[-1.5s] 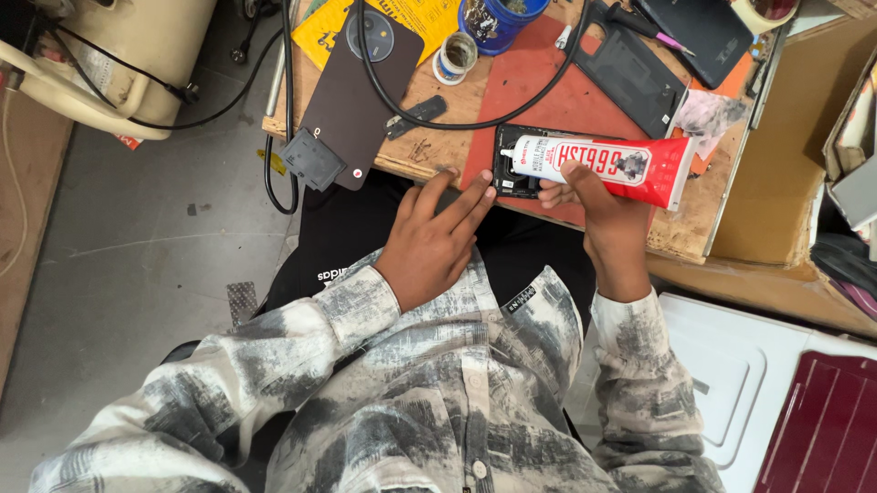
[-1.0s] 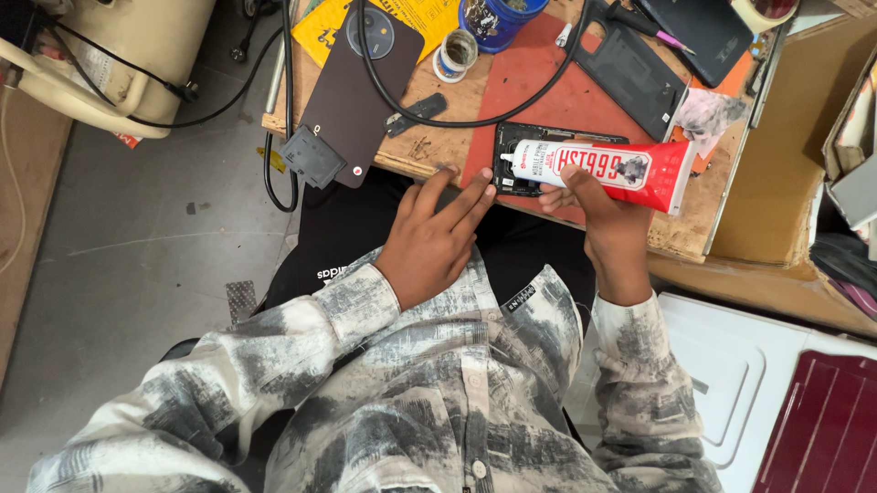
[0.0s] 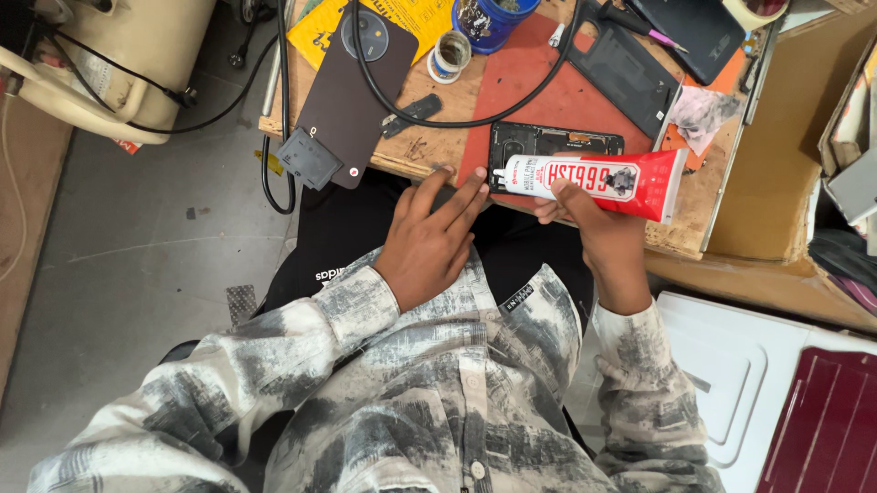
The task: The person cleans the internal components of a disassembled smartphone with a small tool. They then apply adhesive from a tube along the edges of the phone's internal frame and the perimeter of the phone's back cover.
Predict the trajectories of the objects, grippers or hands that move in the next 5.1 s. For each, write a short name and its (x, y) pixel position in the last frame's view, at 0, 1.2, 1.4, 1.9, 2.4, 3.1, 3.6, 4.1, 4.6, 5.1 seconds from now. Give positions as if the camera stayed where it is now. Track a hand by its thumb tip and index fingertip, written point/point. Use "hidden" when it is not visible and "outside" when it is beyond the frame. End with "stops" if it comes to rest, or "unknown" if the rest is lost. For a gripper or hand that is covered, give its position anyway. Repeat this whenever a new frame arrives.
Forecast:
red and white glue tube: (593, 181) (596, 200) (598, 201) (662, 259) (658, 313) (639, 303) (806, 344) (766, 377) (731, 372) (741, 372)
dark grey phone back cover: (625, 73) (625, 73) (625, 73) (625, 73) (572, 105) (649, 29) (730, 190) (693, 229) (641, 215) (645, 219)
left hand: (466, 239)/(483, 186) (464, 238)/(482, 185) (464, 237)/(482, 186) (477, 225)/(488, 191) (544, 137)/(595, 74) (694, 13)/outside (711, 155)/(745, 128) (745, 108)/(752, 197) (725, 71)/(707, 182) (738, 74)/(714, 180)
right hand: (561, 180)/(561, 163) (565, 199)/(563, 178) (568, 201)/(566, 181) (651, 253)/(625, 241) (655, 312)/(627, 289) (643, 303)/(614, 283) (797, 369)/(770, 314) (751, 391)/(784, 331) (716, 383)/(741, 321) (728, 380)/(759, 317)

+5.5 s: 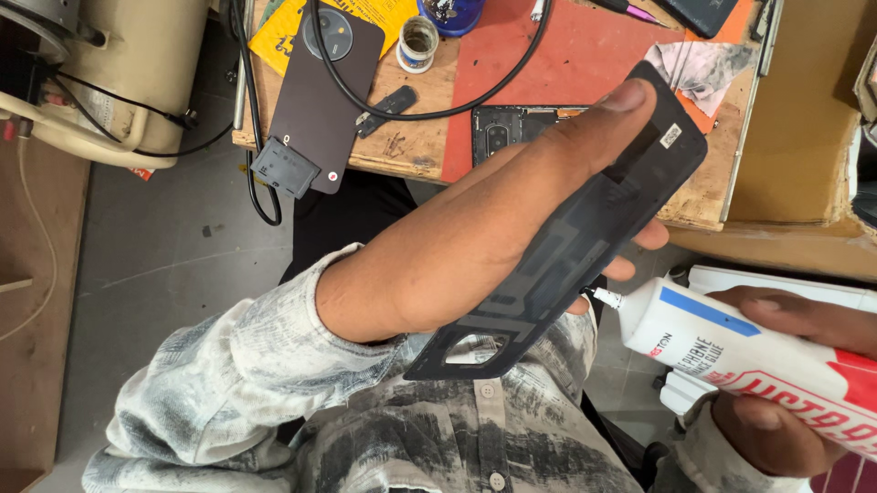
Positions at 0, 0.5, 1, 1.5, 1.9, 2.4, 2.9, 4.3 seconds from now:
red and white glue tube: (756, 366) (771, 362) (774, 362) (781, 361) (788, 357) (800, 352) (811, 348) (844, 318)
dark grey phone back cover: (571, 233) (578, 242) (578, 250) (581, 260) (585, 265) (583, 268) (584, 273) (592, 278)
left hand: (620, 68)/(661, 187) (620, 113)/(673, 159) (630, 113)/(673, 172) (667, 99)/(664, 236) (667, 111)/(659, 254) (669, 115)/(652, 265) (674, 121)/(667, 259) (678, 133)/(670, 254)
right hand: (745, 374)/(779, 306) (771, 376)/(801, 305) (772, 371)/(796, 323) (786, 372)/(809, 313) (798, 372)/(825, 315) (825, 385)/(828, 324) (837, 391)/(840, 317) outside/(853, 292)

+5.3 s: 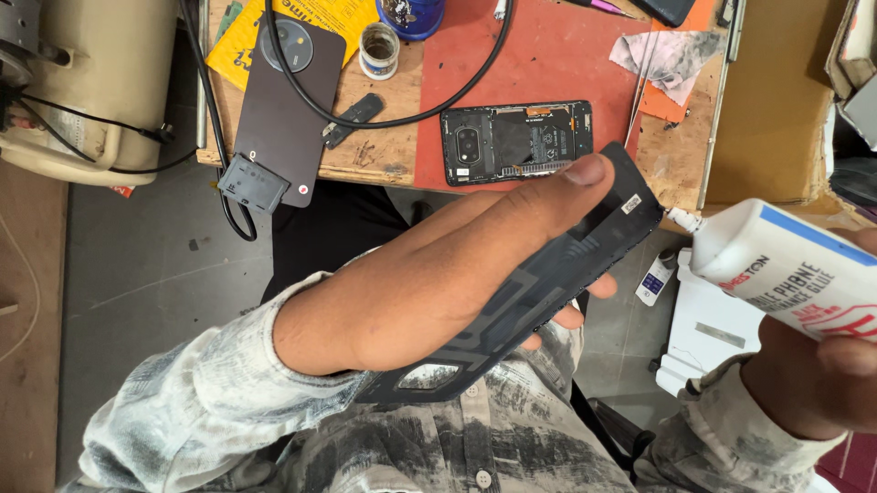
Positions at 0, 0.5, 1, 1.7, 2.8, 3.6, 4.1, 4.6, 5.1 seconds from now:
red and white glue tube: (819, 288) (818, 286) (815, 283) (808, 279) (804, 275) (765, 307) (755, 313) (750, 311) (731, 321)
dark grey phone back cover: (534, 288) (533, 294) (533, 301) (530, 309) (535, 317) (529, 302) (532, 297) (532, 293) (534, 286)
left hand: (592, 145)/(617, 255) (589, 150)/(613, 269) (589, 166)/(615, 278) (570, 175)/(601, 291) (580, 192)/(604, 288) (554, 164)/(613, 198) (543, 166)/(609, 190) (529, 153)/(599, 175) (525, 137)/(624, 180)
right hand: (859, 329)/(832, 261) (766, 284)/(871, 262) (835, 304)/(861, 246) outside/(875, 284) (828, 303)/(823, 255) (801, 348)/(793, 276) (771, 333)/(779, 276) (749, 324)/(769, 268) (742, 267)/(700, 251)

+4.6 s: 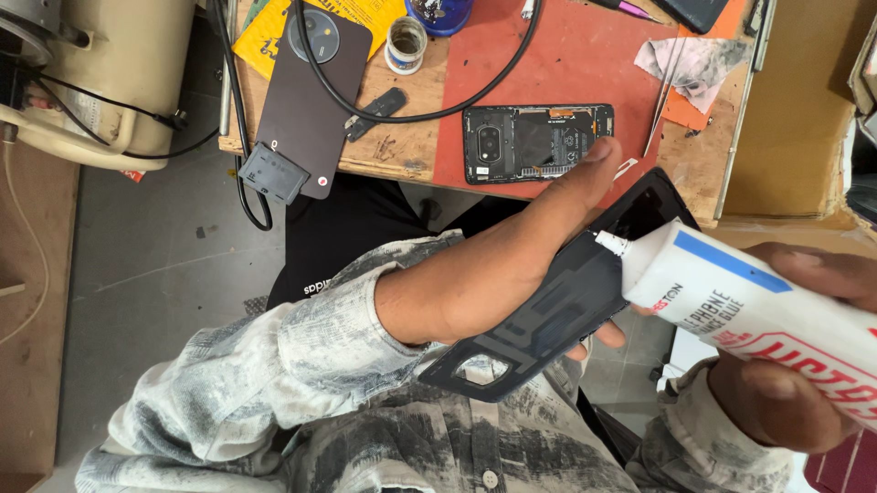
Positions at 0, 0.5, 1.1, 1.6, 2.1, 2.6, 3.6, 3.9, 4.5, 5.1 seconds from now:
red and white glue tube: (767, 320) (745, 331) (736, 333) (698, 352) (678, 367) (668, 377) (632, 395) (625, 404) (620, 411) (637, 403)
dark grey phone back cover: (565, 289) (566, 282) (563, 277) (561, 261) (561, 252) (560, 247) (550, 227) (558, 212) (555, 200) (553, 186)
left hand: (583, 149)/(631, 179) (576, 134)/(657, 184) (578, 123)/(651, 191) (555, 128)/(604, 110) (540, 99)/(650, 212) (552, 101)/(638, 214) (524, 75)/(638, 163) (518, 77)/(636, 160) (514, 66)/(638, 117) (495, 60)/(620, 114)
right hand: (767, 333)/(787, 280) (760, 278)/(716, 261) (810, 353)/(791, 285) (666, 366)/(719, 271) (635, 374)/(671, 296) (624, 389)/(648, 316) (588, 404)/(611, 333) (580, 412)/(596, 342) (571, 420)/(590, 351) (593, 415)/(609, 354)

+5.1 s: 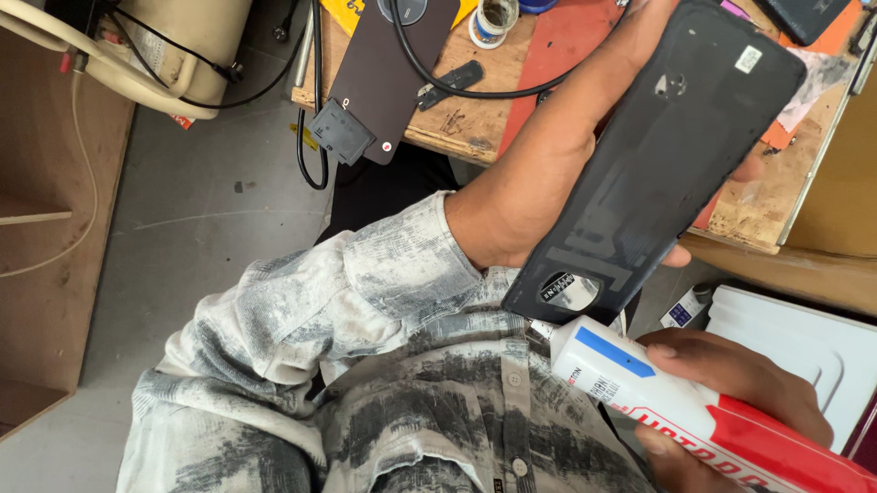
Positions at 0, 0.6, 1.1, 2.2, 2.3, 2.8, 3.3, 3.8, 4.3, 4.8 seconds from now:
red and white glue tube: (692, 408) (699, 406) (717, 409) (739, 413) (742, 414) (757, 416) (767, 413) (769, 413) (774, 414) (780, 412)
dark grey phone back cover: (652, 170) (652, 168) (650, 154) (641, 143) (642, 140) (636, 136) (634, 133) (643, 139) (647, 152) (649, 167)
left hand: (624, 30)/(737, 104) (626, 30)/(732, 91) (615, 21)/(732, 118) outside/(712, 97) outside/(714, 92) (601, 10)/(699, 111) (594, 4)/(698, 129) (598, 11)/(699, 133) (623, 19)/(722, 136) (623, 64)/(718, 137)
right hand: (641, 414)/(667, 355) (649, 406)/(682, 341) (665, 410)/(699, 344) (689, 408)/(722, 337) (699, 413)/(725, 337) (710, 405)/(747, 340) (734, 407)/(754, 345) (746, 358)/(704, 403) (749, 350)/(704, 367) (732, 390)/(791, 346)

